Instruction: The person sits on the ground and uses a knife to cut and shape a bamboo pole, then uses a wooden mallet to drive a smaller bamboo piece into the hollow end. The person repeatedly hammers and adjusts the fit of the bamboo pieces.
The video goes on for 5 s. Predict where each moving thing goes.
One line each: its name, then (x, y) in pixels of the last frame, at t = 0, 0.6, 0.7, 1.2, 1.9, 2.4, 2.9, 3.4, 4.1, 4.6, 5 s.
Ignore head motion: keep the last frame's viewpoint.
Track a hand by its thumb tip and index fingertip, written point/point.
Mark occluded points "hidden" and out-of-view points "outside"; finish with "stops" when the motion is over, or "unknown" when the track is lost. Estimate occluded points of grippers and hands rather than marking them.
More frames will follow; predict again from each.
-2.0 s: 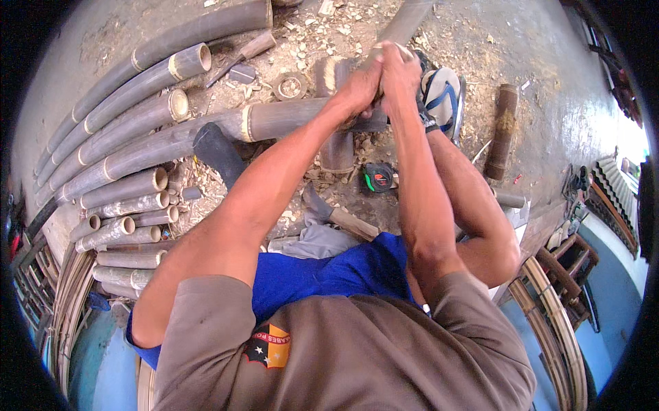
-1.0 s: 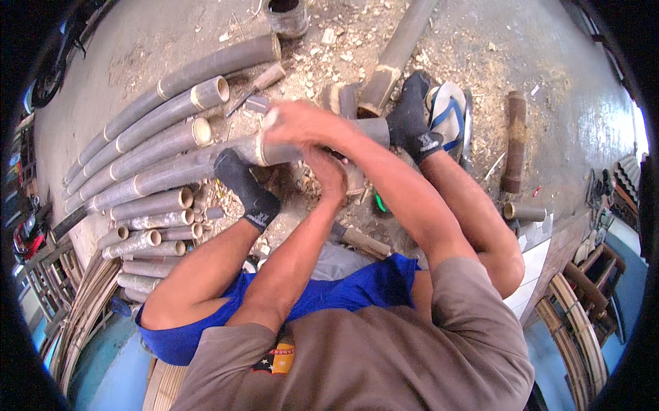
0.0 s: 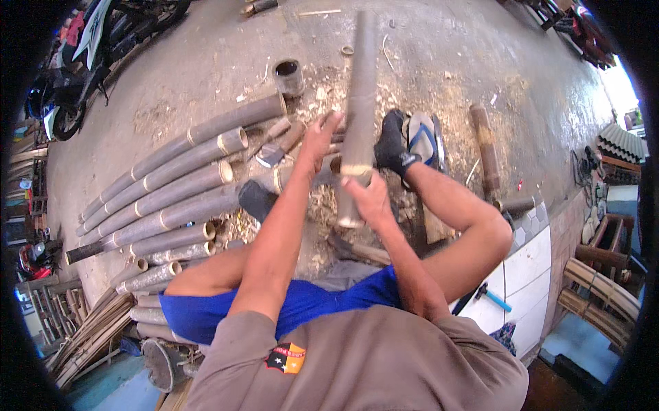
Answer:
short bamboo pole with tapered end: (360, 118) (250, 101) (270, 107) (331, 110) (347, 118) (358, 82) (358, 85) (352, 131) (345, 109) (343, 95) (353, 101)
left hand: (337, 116)/(333, 122) (292, 106)/(264, 92) (303, 107)/(271, 92) (367, 113)/(321, 90) (376, 131)/(341, 93) (375, 140)/(343, 100) (370, 140)/(340, 100) (376, 140)/(347, 102) (375, 160)/(343, 112) (376, 147)/(345, 96) (384, 154)/(346, 101)
right hand: (346, 180)/(353, 170) (361, 245)/(369, 225) (362, 245)/(369, 225) (381, 182)/(391, 154) (333, 57)/(349, 13) (407, 21)/outside (398, 42)/(409, 1) (385, 67)/(398, 15) (337, 76)/(350, 23) (317, 74)/(322, 22) (372, 78)/(351, 30)

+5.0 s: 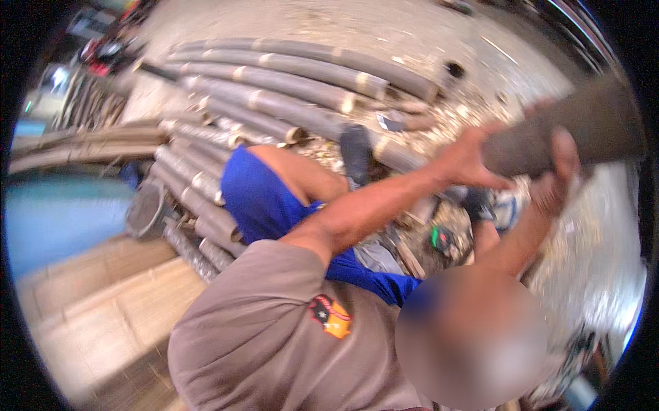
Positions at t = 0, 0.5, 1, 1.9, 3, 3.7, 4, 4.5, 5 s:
short bamboo pole with tapered end: (535, 144) (539, 143) (534, 104) (197, 217) (531, 126) (520, 140) (530, 150) (514, 135) (501, 136)
long bamboo pole with a round side hole: (309, 118) (309, 118) (309, 118) (404, 220) (326, 116) (355, 128) (355, 128) (355, 128) (346, 123)
left hand: (507, 191)/(507, 136) (514, 185)/(505, 132) (522, 166)/(504, 106) unknown
right hand: (555, 142)/(555, 102) (552, 137)/(560, 93) (492, 165)/(491, 158) (444, 242)/(428, 216) (471, 168)/(458, 168) (537, 120)/(552, 83) (556, 134)/(563, 103) (497, 152)/(527, 139) (484, 149)/(485, 162)

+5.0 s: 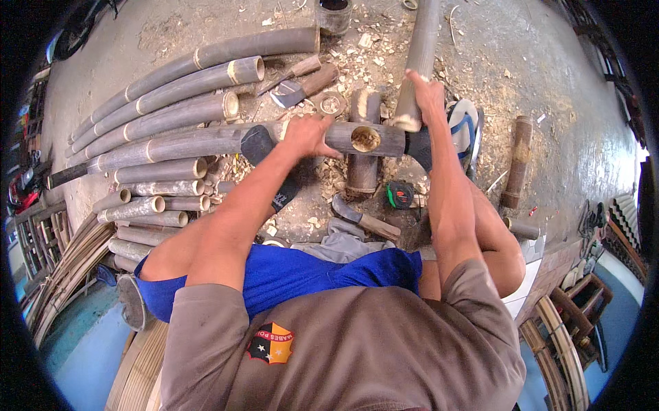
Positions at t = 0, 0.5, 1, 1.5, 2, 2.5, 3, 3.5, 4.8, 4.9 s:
curved knife with thick wooden handle: (306, 87) (306, 87) (310, 82) (407, 103) (384, 104) (412, 121) (414, 128) (337, 116) (407, 130) (395, 113)
short bamboo pole with tapered end: (422, 51) (410, 20) (396, 46) (404, 60) stops
long bamboo pole with a round side hole: (227, 140) (221, 137) (240, 140) stops
left hand: (339, 147)/(328, 115) (353, 142)/(340, 109) (327, 89)/(317, 71) (400, 71)/(405, 101) (372, 81)/(388, 109) (423, 114)/(421, 123) (409, 113)/(402, 119) (326, 115)/(335, 111) (417, 114)/(400, 138) (400, 95)/(389, 121)
right hand: (407, 75)/(415, 86) (384, 63)/(403, 50) (389, 79)/(399, 74) (407, 60)/(397, 69) (365, 64)/(359, 70) (425, 96)/(422, 99) (417, 97)/(414, 100) (305, 99)/(313, 94) (427, 106)/(424, 108) (404, 80)/(405, 83)

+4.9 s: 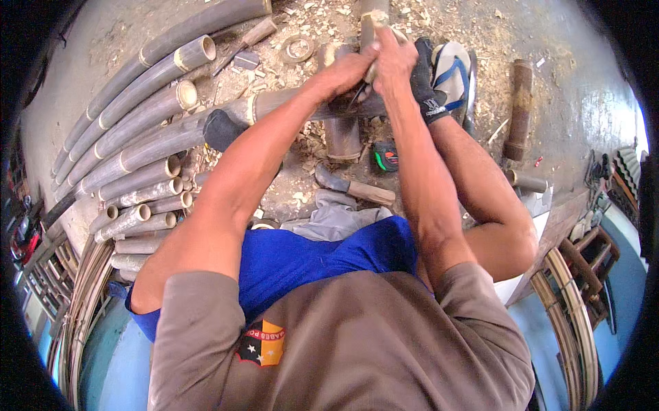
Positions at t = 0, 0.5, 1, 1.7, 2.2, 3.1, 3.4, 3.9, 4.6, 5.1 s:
curved knife with thick wooden handle: (373, 70) (303, 85) (435, 49) (356, 130) (356, 138) (343, 148) (331, 132) (309, 115) (402, 157) (408, 136)
left hand: (379, 47)/(371, 77) (298, 82)/(306, 83) (420, 34)/(395, 48) (346, 106)/(331, 81) (352, 115)/(332, 82) (340, 114)/(327, 87) (338, 102)/(322, 81) (341, 91)/(320, 79) (356, 126)/(326, 78) (367, 126)/(326, 81)
right hand: (383, 29)/(384, 32) (256, 86)/(266, 88) (413, 46)/(427, 19) (343, 141)/(360, 130) (349, 134)/(351, 141) (343, 143)/(340, 144) (320, 134)/(322, 134) (311, 104)/(307, 110) (386, 148)/(391, 151) (388, 128)/(404, 144)

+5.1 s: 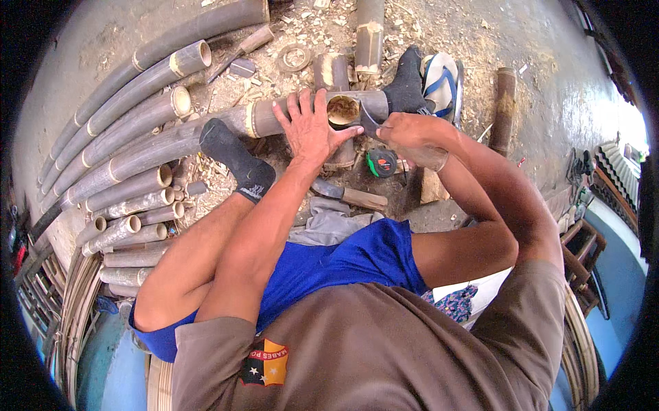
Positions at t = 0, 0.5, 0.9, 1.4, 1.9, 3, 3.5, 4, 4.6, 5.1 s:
curved knife with thick wooden handle: (399, 142) (388, 140) (363, 162) (302, 153) (325, 159) (409, 45) (394, 28) stops
short bamboo pole with tapered end: (370, 23) (370, 23) (370, 23) (370, 23) (370, 23) (370, 23) outside (378, 80) (329, 111) (480, 367)
left hand: (360, 133)/(320, 90) (349, 136)/(324, 93) (325, 131)/(318, 87) (330, 126)/(319, 86) (325, 117)/(320, 84) (329, 113)/(319, 90) (333, 108)/(326, 91) outside/(344, 8) (325, 15)/outside (437, 103)/(369, 20)
right hand: (381, 134)/(395, 150) (366, 134)/(383, 150) (363, 139)/(356, 149) (321, 134)/(309, 134) (339, 134)/(332, 131) (393, 29)/(404, 28) (362, 33)/(383, 30) (332, 184)/(358, 135) (363, 193)/(374, 173) (438, 181)/(454, 143)

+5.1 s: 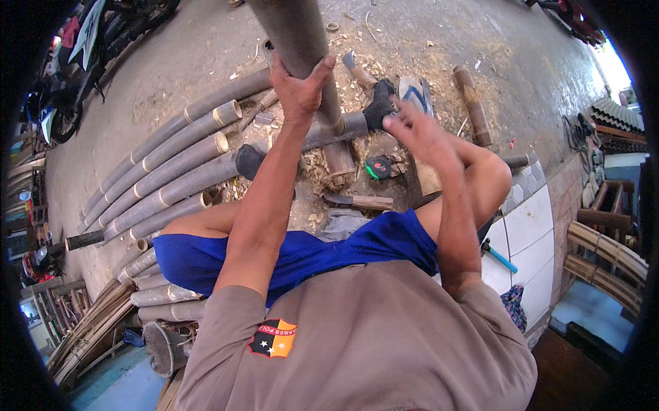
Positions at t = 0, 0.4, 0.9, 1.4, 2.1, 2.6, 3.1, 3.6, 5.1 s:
short bamboo pole with tapered end: (304, 46) (310, 46) (319, 45) (315, 39) (239, 0) (231, 47) (285, 40) outside (435, 81)
left hand: (330, 57)/(301, 46) (348, 59)/(319, 44) (358, 65)/(325, 44) (358, 72)/(325, 49) (361, 77)/(329, 45) (377, 83)/(356, 48) (392, 66)/(364, 40) outside (274, 110)/(264, 100)
right hand: (387, 125)/(393, 103) (488, 22)/(499, 10) (544, 62)/(557, 57) (531, 51)/(544, 49) (321, 27)/(325, 6) (342, 8)/outside outside (312, 74)/(322, 64) (471, 110)/(484, 111)

